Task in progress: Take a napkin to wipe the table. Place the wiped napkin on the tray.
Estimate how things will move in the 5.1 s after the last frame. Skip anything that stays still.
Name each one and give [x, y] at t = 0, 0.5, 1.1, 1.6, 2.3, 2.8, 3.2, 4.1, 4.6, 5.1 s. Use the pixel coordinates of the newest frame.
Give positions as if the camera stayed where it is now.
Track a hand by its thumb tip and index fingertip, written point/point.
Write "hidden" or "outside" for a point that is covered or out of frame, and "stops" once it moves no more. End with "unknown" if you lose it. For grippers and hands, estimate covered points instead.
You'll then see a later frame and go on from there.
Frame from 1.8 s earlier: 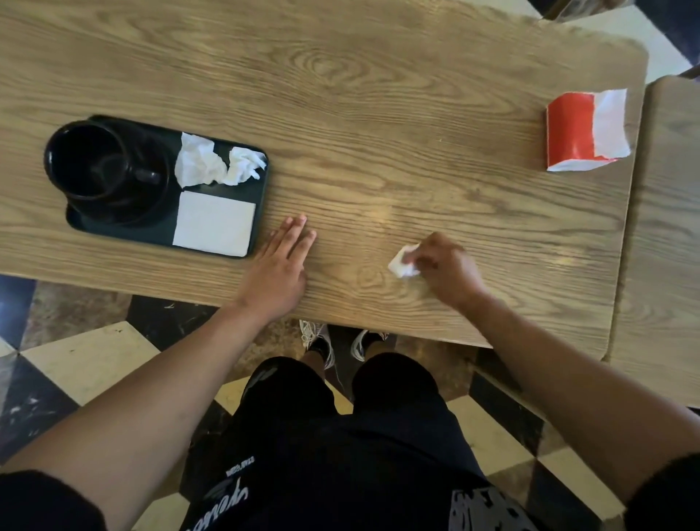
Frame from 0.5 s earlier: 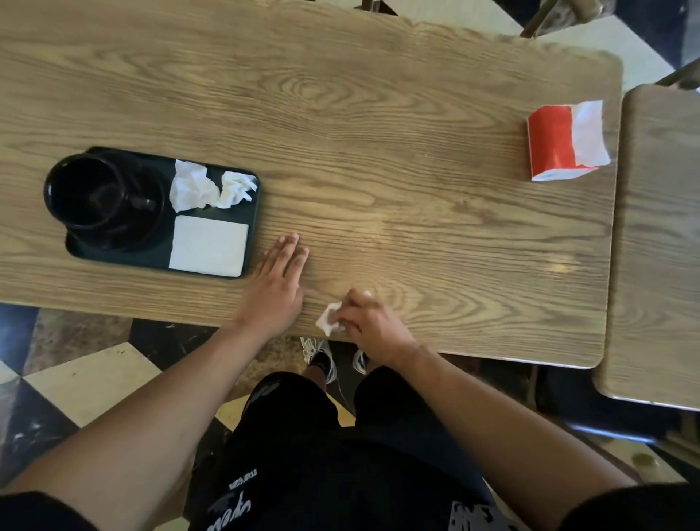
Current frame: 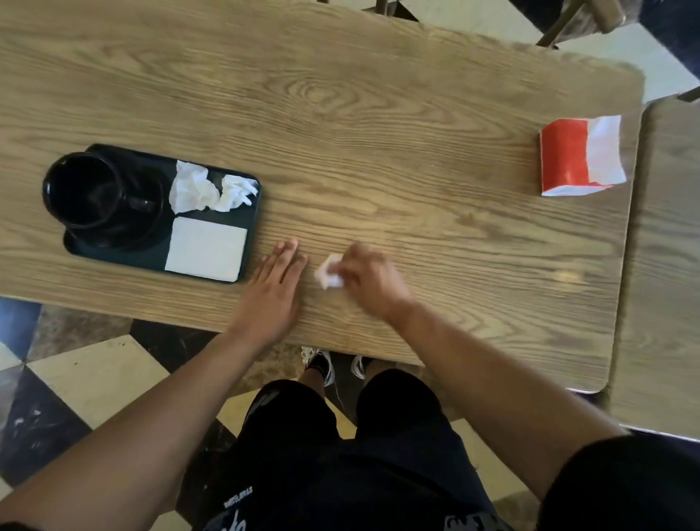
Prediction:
crumpled white napkin: [329, 273] [332, 328] [357, 351] [353, 330] [474, 205] [414, 213] [383, 300] [334, 327] [311, 320] [291, 301]
left hand: [294, 292]/[299, 252] [294, 289]/[300, 250] [296, 302]/[291, 266] [292, 304]/[291, 266] [291, 307]/[289, 268] [292, 307]/[289, 268] [292, 307]/[288, 268] [295, 305]/[294, 273] [298, 331]/[309, 308] [285, 313]/[276, 306]
right hand: [348, 275]/[333, 276] [346, 333]/[335, 333] [369, 344]/[362, 343] [358, 333]/[354, 333] [471, 220]/[468, 215] [420, 221]/[415, 220] [387, 301]/[385, 302] [345, 330]/[334, 327] [319, 327]/[312, 318] [289, 304]/[287, 297]

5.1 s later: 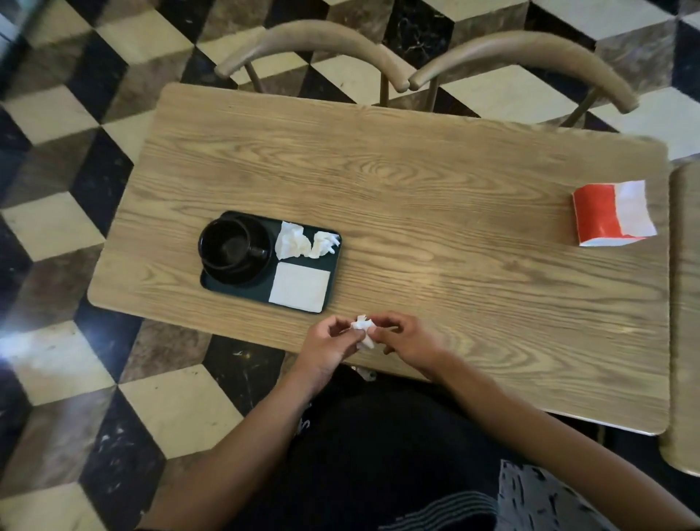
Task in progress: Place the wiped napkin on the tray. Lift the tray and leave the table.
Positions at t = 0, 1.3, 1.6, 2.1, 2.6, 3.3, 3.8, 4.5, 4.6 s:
crumpled white napkin: [364, 330] [321, 279] [318, 236] [312, 240] [325, 241] [326, 244] stops
left hand: [363, 337]/[357, 331] [291, 283]/[295, 287] [269, 288]/[275, 294] [264, 290]/[271, 295] [258, 287]/[263, 292] [207, 318]/[206, 323] [204, 235]/[214, 247] [213, 232]/[224, 244] [213, 234]/[223, 246]
right hand: [367, 330]/[365, 324] [296, 271]/[309, 265] [298, 232]/[307, 227] [306, 234]/[309, 235] [309, 248]/[320, 238] [328, 313]/[337, 312] [335, 278]/[332, 283] [337, 265]/[339, 269] [337, 267]/[339, 270]

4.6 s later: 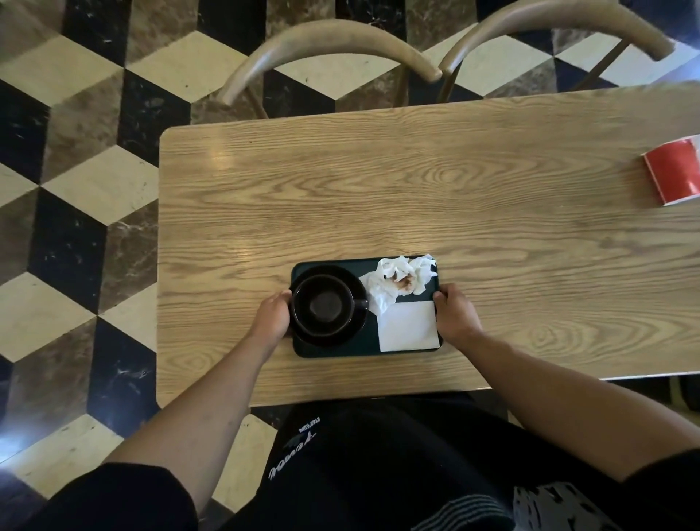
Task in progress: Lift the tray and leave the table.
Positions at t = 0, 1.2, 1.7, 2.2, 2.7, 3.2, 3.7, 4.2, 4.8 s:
crumpled white napkin: [419, 273] [466, 336] [530, 428] outside outside outside outside outside outside
dark green tray: [366, 307] [397, 346] [452, 400] [555, 507] outside outside outside outside outside
black cup with saucer: [326, 304] [358, 330] [426, 368] [553, 476] outside outside outside outside outside
flat folded white napkin: [408, 326] [433, 387] [476, 462] outside outside outside outside outside outside
loosely crumpled white napkin: [378, 292] [419, 347] [495, 426] outside outside outside outside outside outside
crumpled white napkin: [393, 269] [457, 358] [580, 487] outside outside outside outside outside outside
left hand: [290, 294]/[304, 304] [328, 305]/[336, 319] [408, 333]/[410, 353] [558, 441]/[536, 449] outside outside outside outside outside
right hand: [440, 293]/[436, 294] [485, 371]/[477, 370] [536, 465]/[530, 457] outside outside outside outside outside outside

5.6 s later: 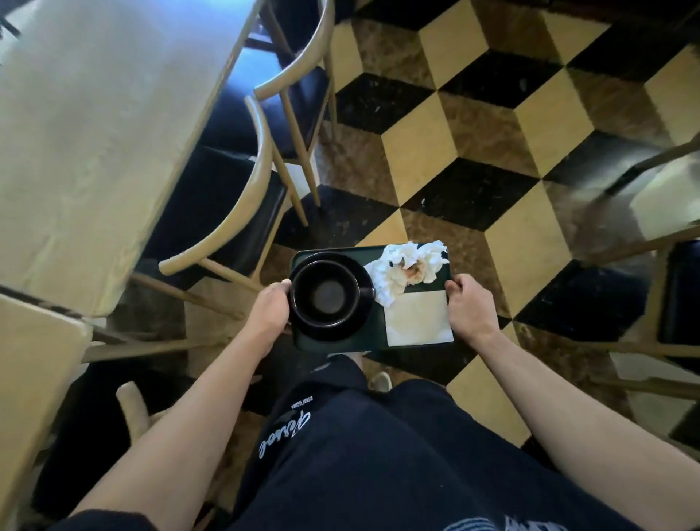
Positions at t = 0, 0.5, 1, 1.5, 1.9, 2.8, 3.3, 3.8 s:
crumpled white napkin: [429, 261] [409, 114] [386, 20] outside outside outside outside outside
dark green tray: [371, 298] [362, 155] [353, 66] [321, 4] outside outside outside outside
black cup with saucer: [327, 294] [322, 154] [316, 71] [291, 19] [261, 8] outside outside outside
flat folded white napkin: [418, 319] [405, 165] [394, 65] outside outside outside outside outside
loosely crumpled white napkin: [385, 280] [374, 138] [358, 49] outside outside outside outside outside
crumpled white napkin: [400, 254] [385, 111] [363, 24] outside outside outside outside outside
left hand: [287, 275]/[306, 290] [286, 141]/[300, 156] [284, 72]/[294, 72] [264, 26]/[274, 32] [242, 25]/[252, 23] [200, 9]/[213, 14] [193, 6]/[205, 8] [194, 1]/[207, 5]
right hand: [450, 276]/[446, 283] [432, 131]/[429, 142] [407, 31]/[405, 44] outside outside outside outside outside

